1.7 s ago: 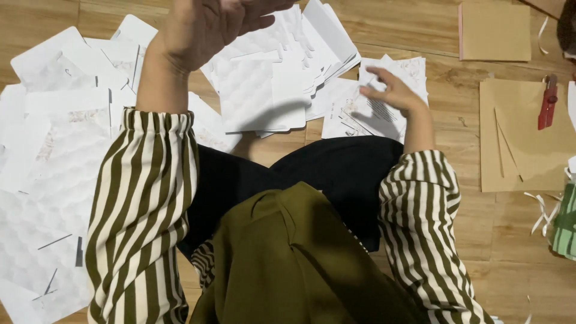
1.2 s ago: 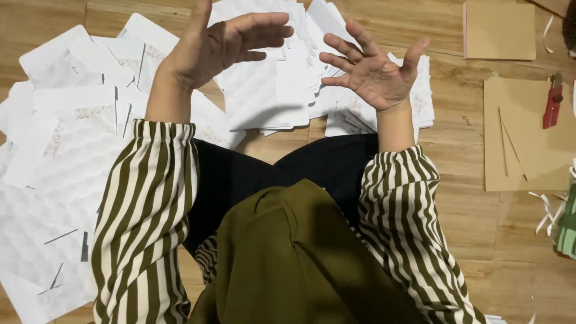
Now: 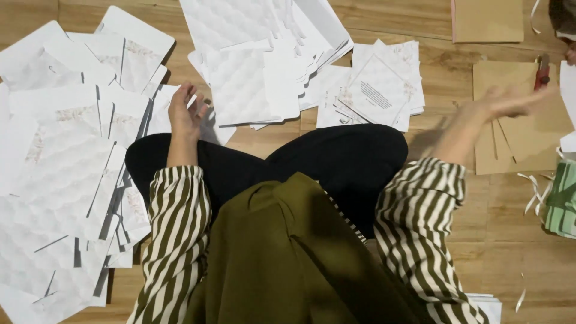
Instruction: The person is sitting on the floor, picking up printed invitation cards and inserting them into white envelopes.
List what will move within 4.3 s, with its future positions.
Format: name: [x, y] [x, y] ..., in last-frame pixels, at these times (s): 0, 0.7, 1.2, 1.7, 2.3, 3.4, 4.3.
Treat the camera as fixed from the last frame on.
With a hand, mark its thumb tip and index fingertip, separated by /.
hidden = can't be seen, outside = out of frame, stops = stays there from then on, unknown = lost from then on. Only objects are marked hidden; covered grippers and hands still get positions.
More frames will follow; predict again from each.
dark smartphone: hidden hidden [425, 285] [425, 285] hidden [360, 101] [424, 266]
printed floral invitation card: [376, 93] [376, 93] [376, 93] [376, 93] [376, 93] [376, 93] [298, 87]
left hand: [182, 90]/[190, 83] [192, 107]/[197, 100] [198, 107]/[205, 102] outside/[197, 6] [236, 61]/[259, 67] [217, 110]/[220, 107] [266, 90]/[254, 65]
right hand: [548, 96]/[543, 99] [205, 143]/[185, 118] [467, 57]/[463, 66] [521, 2]/[466, 22] [380, 76]/[379, 52] [379, 109]/[371, 98] [343, 85]/[343, 74]

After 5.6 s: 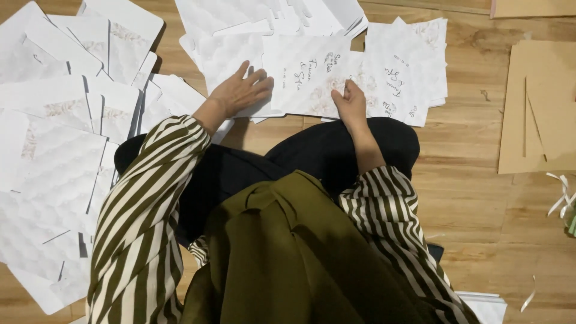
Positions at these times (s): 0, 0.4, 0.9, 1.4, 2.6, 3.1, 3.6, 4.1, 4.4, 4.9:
printed floral invitation card: [308, 75] [297, 88] [294, 90] [300, 96] hidden hidden hidden hidden hidden hidden
white embossed envelope: [239, 70] [238, 85] [249, 91] [260, 93] [272, 90] [282, 85] [285, 88] [56, 80] [51, 153] [51, 153]
left hand: [231, 102]/[263, 89] [253, 105]/[263, 105] [272, 107]/[277, 110] [275, 111]/[280, 113] [302, 107]/[305, 109] [255, 95]/[221, 74] [258, 100]/[252, 87] [54, 127]/[20, 141] [81, 106]/[28, 111] [192, 10]/outside
right hand: [335, 94]/[340, 86] [330, 101]/[333, 97] [324, 100]/[321, 99] [327, 104]/[328, 102] [317, 110]/[313, 103] [318, 101]/[317, 96] [313, 107]/[318, 107] [312, 102]/[313, 105] [300, 114]/[302, 114] [298, 117]/[303, 118]

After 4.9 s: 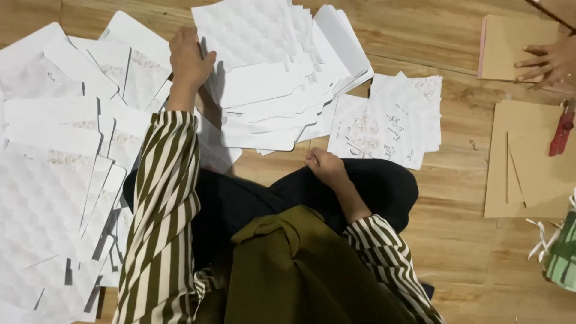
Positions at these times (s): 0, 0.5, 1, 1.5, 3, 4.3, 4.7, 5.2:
stack of white envelopes: [270, 70] [276, 69] [271, 95] [288, 105] stops
printed floral invitation card: [395, 121] [395, 121] [395, 121] [395, 121] [415, 109] [391, 106] [333, 118] [319, 125]
white embossed envelope: [248, 38] [257, 47] [244, 107] [266, 125] [273, 130] [273, 130] [255, 139] [253, 139]
left hand: [210, 53]/[194, 29] [249, 40]/[232, 2] [213, 92]/[192, 101] [241, 139]/[229, 147] [256, 140]/[252, 142] [261, 137]/[281, 119] [259, 163]/[284, 136] [274, 170]/[276, 145]
right hand: [308, 161]/[312, 161] [304, 163]/[307, 165] [311, 155]/[320, 148] [372, 129]/[390, 112] [442, 123]/[450, 116] [395, 130]/[408, 116] [349, 135]/[354, 126] [340, 138]/[341, 139]

